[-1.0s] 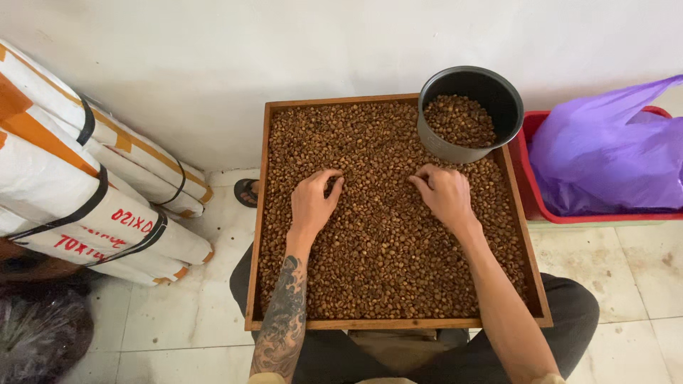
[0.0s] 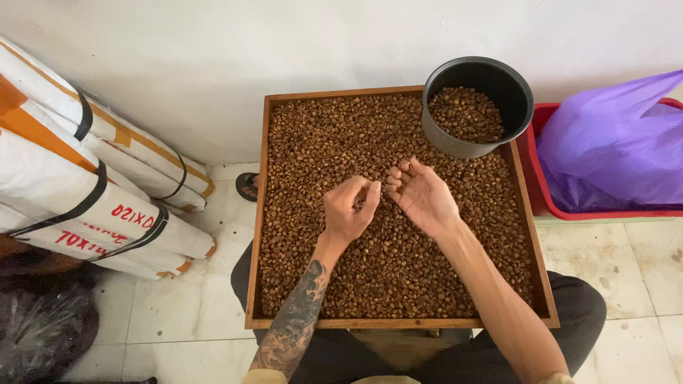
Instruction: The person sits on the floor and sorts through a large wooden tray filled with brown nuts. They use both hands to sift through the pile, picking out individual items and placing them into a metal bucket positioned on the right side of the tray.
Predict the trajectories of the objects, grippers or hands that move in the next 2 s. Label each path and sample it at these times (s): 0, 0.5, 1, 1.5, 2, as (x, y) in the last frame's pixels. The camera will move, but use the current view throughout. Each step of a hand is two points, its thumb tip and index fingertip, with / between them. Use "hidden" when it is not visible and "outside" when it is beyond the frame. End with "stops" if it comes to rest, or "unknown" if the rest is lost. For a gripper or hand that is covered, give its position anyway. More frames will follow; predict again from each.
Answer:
small bunch of brown beans: (404, 177) (423, 168) (437, 171) (417, 175) (399, 182)
left hand: (378, 180)/(375, 195) (380, 191)/(393, 195) (226, 147)/(244, 167) (228, 184)/(198, 172) (389, 179)/(403, 180)
right hand: (416, 160)/(407, 167) (437, 153)/(431, 158) (450, 152)/(442, 158) (428, 159)/(418, 162) (411, 162)/(400, 174)

